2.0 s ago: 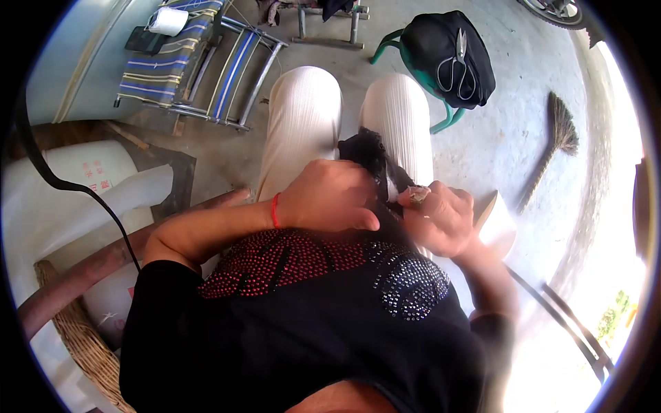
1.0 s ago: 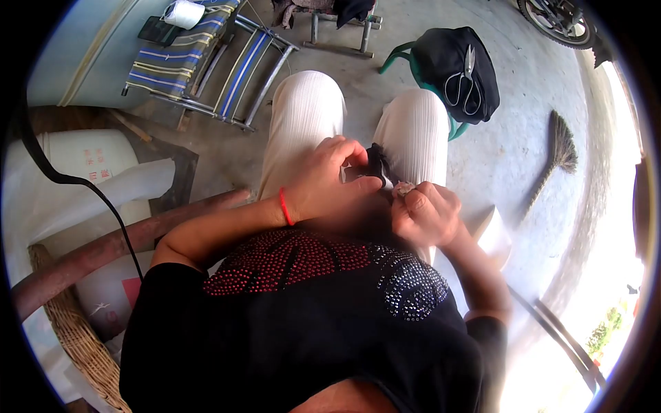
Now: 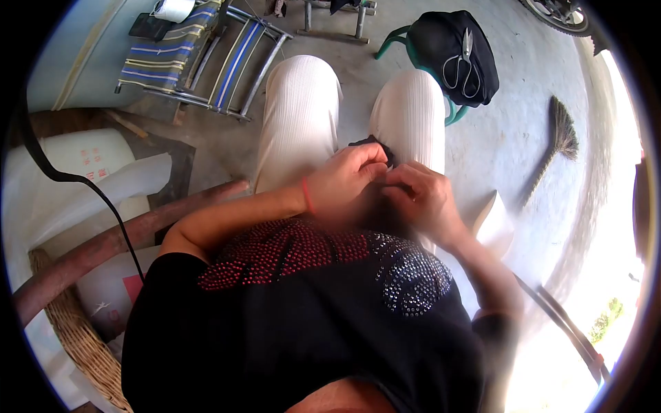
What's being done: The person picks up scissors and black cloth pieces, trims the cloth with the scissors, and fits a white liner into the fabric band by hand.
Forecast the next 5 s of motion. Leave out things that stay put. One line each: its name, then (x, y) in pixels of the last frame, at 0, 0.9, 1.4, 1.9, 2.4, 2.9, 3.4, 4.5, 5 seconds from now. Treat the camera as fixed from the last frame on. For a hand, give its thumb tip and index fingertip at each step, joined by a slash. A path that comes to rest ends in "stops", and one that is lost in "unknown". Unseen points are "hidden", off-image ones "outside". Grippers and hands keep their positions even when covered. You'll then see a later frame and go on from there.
black fabric band with white liner: (380, 165) (390, 195) (405, 180) (399, 177) (385, 175) (370, 173) (369, 167) (369, 115) (372, 108)
left hand: (383, 165)/(387, 167) (382, 171)/(377, 173) (378, 166)/(398, 169) (387, 158)/(387, 154) (380, 202)/(355, 200) (357, 153)/(354, 157) (349, 152)/(359, 155) (373, 120)/(379, 120) (376, 114)/(376, 122)
right hand: (391, 192)/(397, 183) (395, 202)/(406, 197) (419, 177)/(433, 178) (422, 175)/(415, 161) (378, 224)/(382, 216) (390, 169)/(402, 182) (387, 163)/(383, 168) (396, 128)/(401, 123) (382, 136)/(388, 152)

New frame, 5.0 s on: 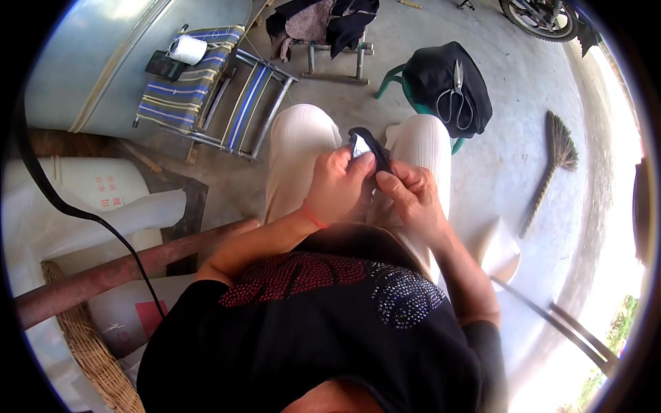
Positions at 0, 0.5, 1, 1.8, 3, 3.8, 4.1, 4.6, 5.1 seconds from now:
metal scissors: (456, 93) (456, 93) (456, 93) (459, 82) (381, 61) (387, 68) (387, 62) (449, 66) (452, 87)
black fabric band with white liner: (367, 154) (371, 150) (378, 103) (361, 36) (337, 24) (344, 25) (350, 27) (367, 38) (373, 42)
left hand: (370, 158)/(371, 165) (372, 158)/(377, 160) (383, 111)/(395, 107) (379, 42)/(378, 42) (350, 32)/(343, 23) (358, 33)/(354, 26) (359, 35)/(356, 27) (377, 44)/(377, 45) (380, 39)/(382, 52)
right hand: (375, 179)/(381, 192) (392, 153)/(391, 163) (396, 113)/(390, 126) (452, 94)/(458, 81) (405, 66)/(377, 84) (388, 79)/(384, 83) (417, 63)/(376, 78) (441, 76)/(451, 67) (384, 45)/(396, 56)

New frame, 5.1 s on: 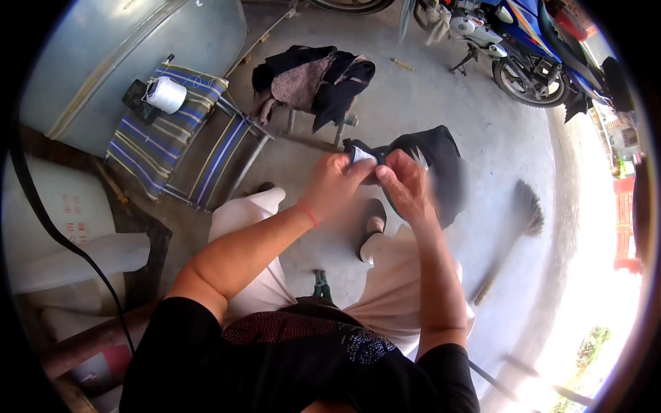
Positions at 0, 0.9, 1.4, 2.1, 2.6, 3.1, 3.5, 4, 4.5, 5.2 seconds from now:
black fabric band with white liner: (365, 160) (369, 155) (367, 156) (361, 157) (372, 171) (369, 215) (370, 318) (346, 331) (354, 324) (341, 328)
left hand: (374, 163)/(372, 173) (367, 159)/(372, 161) (360, 151)/(367, 162) (365, 155)/(357, 165) (370, 160)/(373, 175) (373, 235)/(371, 232) (345, 319)/(337, 315) (343, 333)/(326, 327) (373, 364)/(369, 339) (334, 335)/(337, 322)
right hand: (376, 168)/(385, 175) (385, 167)/(397, 169) (386, 163)/(388, 167) (363, 173)/(385, 186) (392, 175)/(403, 197) (387, 260)/(381, 250) (383, 341)/(395, 347) (325, 378)/(365, 339) (368, 334)/(373, 333) (368, 349)/(366, 356)

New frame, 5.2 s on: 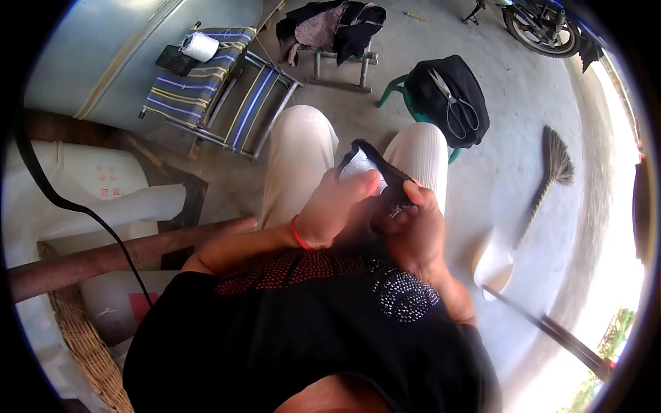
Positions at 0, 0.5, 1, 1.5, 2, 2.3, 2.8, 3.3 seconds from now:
black fabric band with white liner: (373, 173) (371, 182) (371, 193) (361, 200) (373, 183) (394, 86) (390, 67) (391, 63)
left hand: (368, 195)/(371, 183) (374, 193)/(379, 201) (389, 209)/(379, 222) (370, 214)/(372, 226) (381, 205)/(384, 195) (409, 96)/(412, 101) (404, 73)/(401, 76) (405, 72)/(408, 71)
right hand: (404, 183)/(403, 196) (384, 203)/(401, 205) (383, 220)/(392, 222) (386, 215)/(379, 215) (393, 187)/(406, 204) (432, 90)/(428, 98) (457, 127)/(469, 116) (457, 119)/(460, 94)

